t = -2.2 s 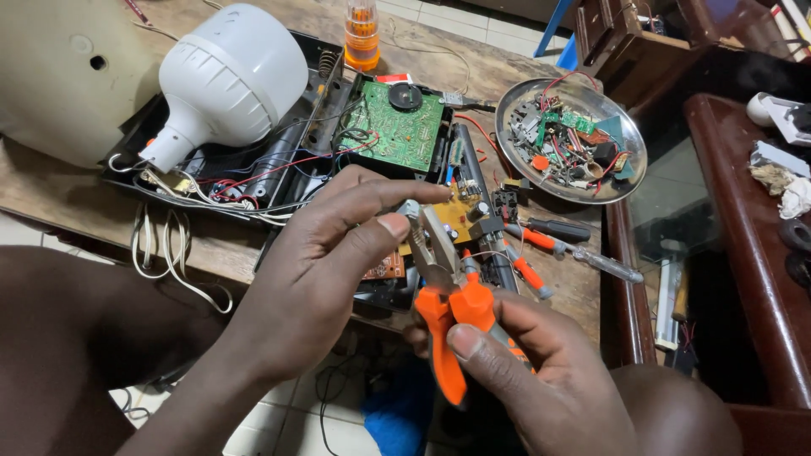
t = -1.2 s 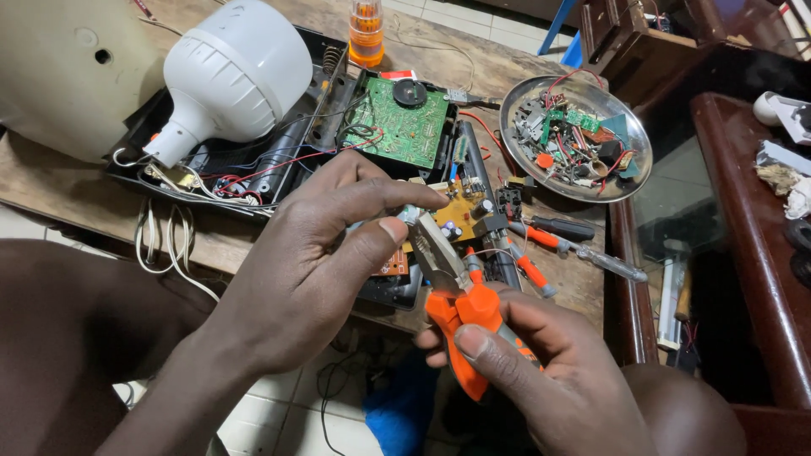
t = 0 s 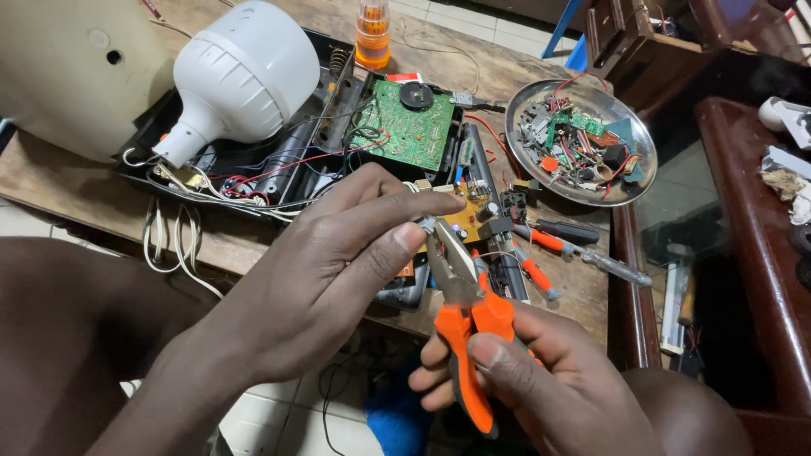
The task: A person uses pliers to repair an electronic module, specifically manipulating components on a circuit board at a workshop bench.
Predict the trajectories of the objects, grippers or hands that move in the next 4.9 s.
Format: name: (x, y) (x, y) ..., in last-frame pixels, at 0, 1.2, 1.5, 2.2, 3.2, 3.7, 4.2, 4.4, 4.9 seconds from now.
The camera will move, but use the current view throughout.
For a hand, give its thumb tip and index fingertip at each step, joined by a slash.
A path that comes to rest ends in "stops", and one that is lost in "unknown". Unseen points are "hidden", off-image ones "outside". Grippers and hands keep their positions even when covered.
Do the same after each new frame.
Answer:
orange-handled pliers: (471, 312) (463, 303) (465, 298) (501, 280) (487, 274) (477, 273) (472, 272) (471, 269) (474, 277)
small grey metal mechanism plate: (423, 228) (413, 230) (419, 222) (409, 247) (402, 243) (394, 242) (387, 237) (385, 237) (391, 248)
left hand: (412, 231)/(463, 203) (408, 228)/(435, 213) (413, 219)/(450, 214) (425, 223)/(441, 193) (428, 230)/(444, 205) (429, 228)/(433, 214) (425, 222)/(424, 216) (420, 222)/(424, 220) (428, 214)/(432, 233)
right hand: (483, 345)/(434, 345) (444, 322)/(448, 353) (460, 320)/(430, 332) (484, 302)/(472, 294) (470, 292)/(471, 264) (464, 293)/(475, 260) (457, 290)/(461, 269) (456, 290)/(468, 261) (455, 297)/(466, 273)

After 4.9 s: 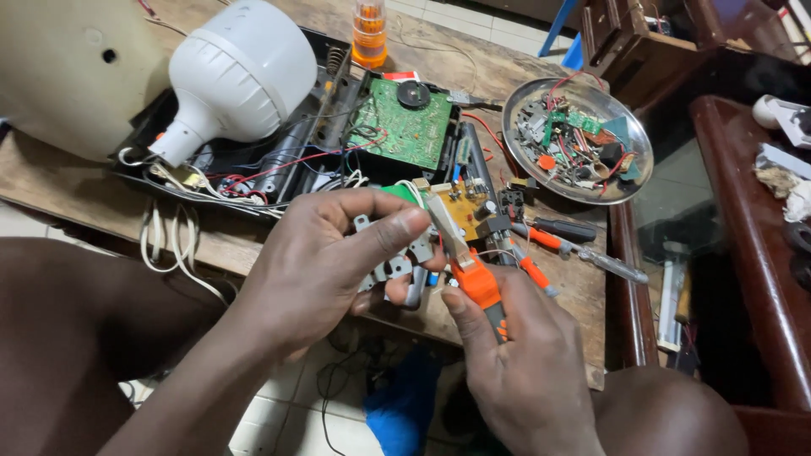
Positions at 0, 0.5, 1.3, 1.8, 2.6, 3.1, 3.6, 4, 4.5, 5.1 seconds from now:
orange-handled pliers: (474, 279) (466, 288) (470, 279) (497, 267) (561, 267) (555, 271) (551, 259) (490, 279) (454, 285) (462, 284)
small grey metal mechanism plate: (390, 250) (392, 247) (398, 236) (411, 240) (444, 285) (465, 315) (442, 265) (398, 226) (377, 205) (386, 216)
left hand: (427, 216)/(432, 235) (399, 230)/(398, 235) (414, 211)/(412, 213) (421, 221)/(436, 199) (467, 290)/(506, 267) (494, 317)/(506, 259) (459, 265)/(469, 235) (413, 214)/(420, 186) (396, 198)/(406, 177) (406, 211)/(407, 192)
right hand: (455, 299)/(465, 274) (460, 306)/(444, 323) (467, 297)/(451, 318) (484, 284)/(460, 254) (497, 279)/(532, 319) (510, 290)/(513, 278) (512, 271)/(521, 258) (474, 292)/(466, 300) (450, 299)/(419, 289) (454, 298)/(438, 283)

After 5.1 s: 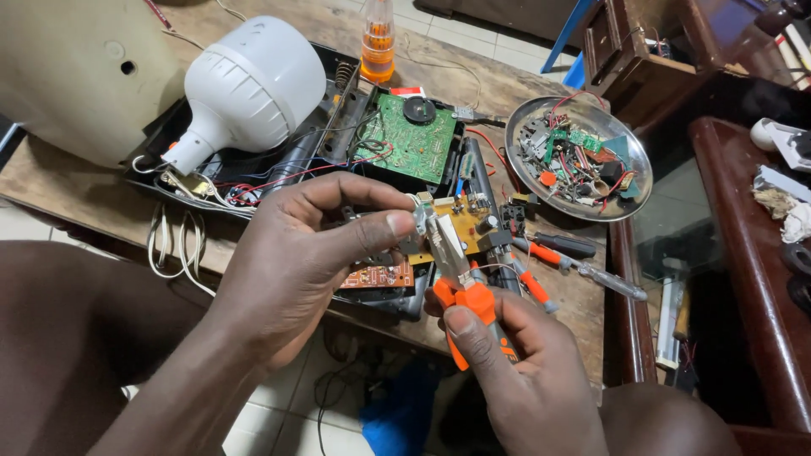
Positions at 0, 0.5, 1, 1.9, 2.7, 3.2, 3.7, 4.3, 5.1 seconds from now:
orange-handled pliers: (463, 296) (462, 296) (452, 293) (377, 333) (394, 315) (419, 312) (436, 313) (434, 308) (436, 318)
small grey metal mechanism plate: (390, 228) (400, 231) (397, 236) (329, 265) (363, 254) (373, 255) (397, 243) (388, 237) (398, 246)
left hand: (411, 224)/(411, 205) (415, 226)/(413, 214) (411, 216)/(409, 222) (319, 171)/(364, 204) (364, 169)/(375, 229) (394, 203)/(400, 241) (412, 251)/(437, 221) (416, 244)/(429, 223) (409, 256)/(451, 229)
right hand: (455, 310)/(438, 295) (458, 304)/(438, 329) (442, 302)/(432, 315) (355, 343)/(343, 343) (403, 327)/(360, 319) (418, 324)/(387, 330) (433, 335)/(390, 331) (413, 317)/(398, 340) (440, 343)/(381, 329)

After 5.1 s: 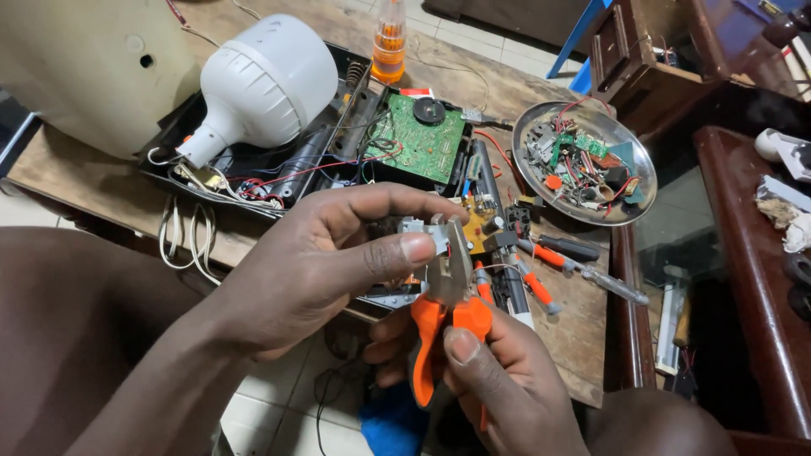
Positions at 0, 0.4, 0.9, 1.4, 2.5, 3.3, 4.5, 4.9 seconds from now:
orange-handled pliers: (451, 312) (448, 313) (442, 314) (456, 286) (453, 299) (444, 301) (451, 308) (450, 292)
small grey metal mechanism plate: (418, 239) (417, 239) (416, 239) (397, 225) (426, 229) (391, 231) (424, 235) (408, 238)
left hand: (431, 248)/(468, 225) (430, 249)/(460, 225) (425, 248)/(453, 223) (426, 230)/(427, 206) (433, 221)/(447, 201) (419, 227)/(427, 222) (430, 222)/(448, 215) (416, 218)/(421, 214)
right hand: (456, 334)/(395, 321) (435, 336)/(395, 343) (422, 335)/(397, 349) (438, 296)/(460, 292) (432, 315)/(414, 339) (421, 306)/(435, 325) (426, 325)/(423, 358) (435, 304)/(457, 316)

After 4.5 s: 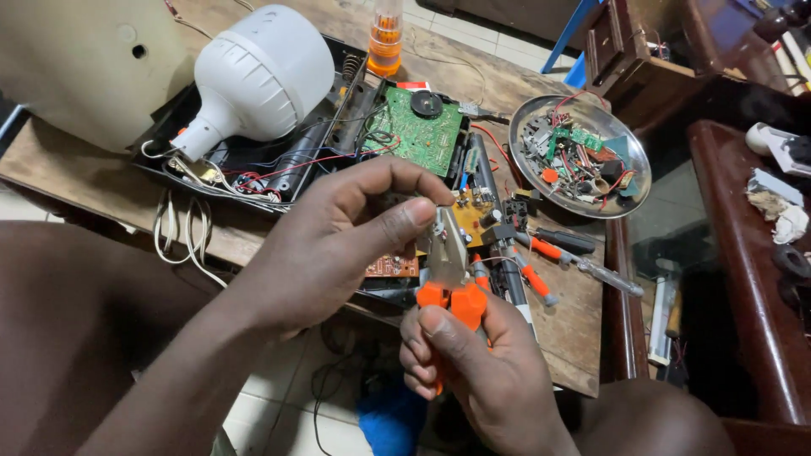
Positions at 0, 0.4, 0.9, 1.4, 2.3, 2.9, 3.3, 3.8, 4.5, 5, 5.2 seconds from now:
orange-handled pliers: (451, 296) (448, 283) (420, 301) (467, 294) (458, 295) (450, 307) (484, 282) (474, 287) (490, 284) (476, 286) (479, 287)
small grey metal mechanism plate: (424, 223) (408, 228) (399, 224) (431, 219) (425, 218) (411, 224) (433, 220) (399, 218) (376, 224) (380, 225) (386, 229)
left hand: (431, 210)/(449, 204) (416, 207)/(420, 203) (389, 178)/(403, 207) (415, 193)/(417, 198) (406, 186)/(408, 196) (385, 183)/(399, 197) (417, 187)/(404, 206) (395, 175)/(387, 209) (421, 198)/(430, 196) (434, 210)/(442, 212) (435, 211)/(444, 217)
right hand: (427, 313)/(424, 346) (434, 294)/(456, 306) (393, 310)/(394, 334) (444, 306)/(447, 336) (430, 314)/(432, 343) (428, 326)/(421, 362) (459, 289)/(485, 317) (447, 295)/(481, 326) (458, 288)/(449, 306) (446, 302)/(467, 307) (449, 302)/(466, 311)

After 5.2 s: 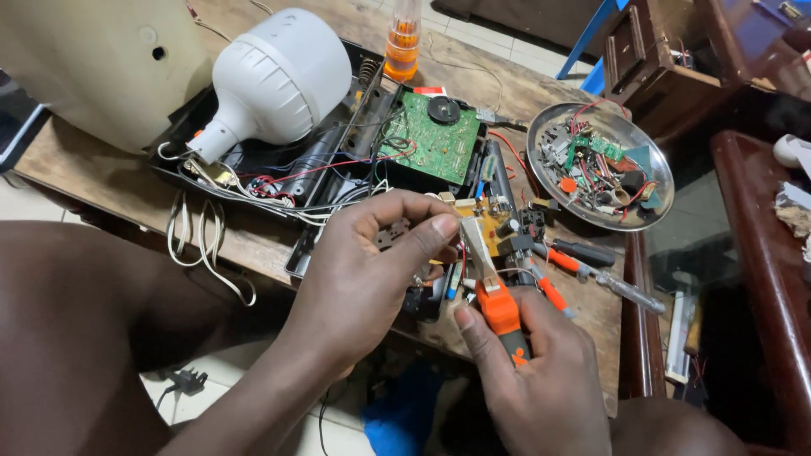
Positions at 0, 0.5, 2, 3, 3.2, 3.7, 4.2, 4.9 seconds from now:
orange-handled pliers: (495, 299) (534, 297) (596, 324) (588, 303) hidden hidden hidden hidden
small grey metal mechanism plate: (402, 237) (418, 243) (416, 235) (446, 242) (464, 258) (478, 279) (464, 272) (487, 278)
left hand: (453, 220)/(462, 226) (477, 240)/(479, 219) (436, 260)/(434, 184) (473, 261)/(458, 206) (490, 279)/(471, 236) (507, 291)/(488, 278) (484, 258)/(470, 253) (504, 273)/(496, 265)
right hand: (464, 313)/(480, 323) (503, 308)/(506, 322) (578, 342)/(623, 375) (577, 307)/(578, 304) (516, 304)/(526, 281) (518, 295)/(529, 296) (514, 294)/(518, 276) (528, 297)/(538, 266)

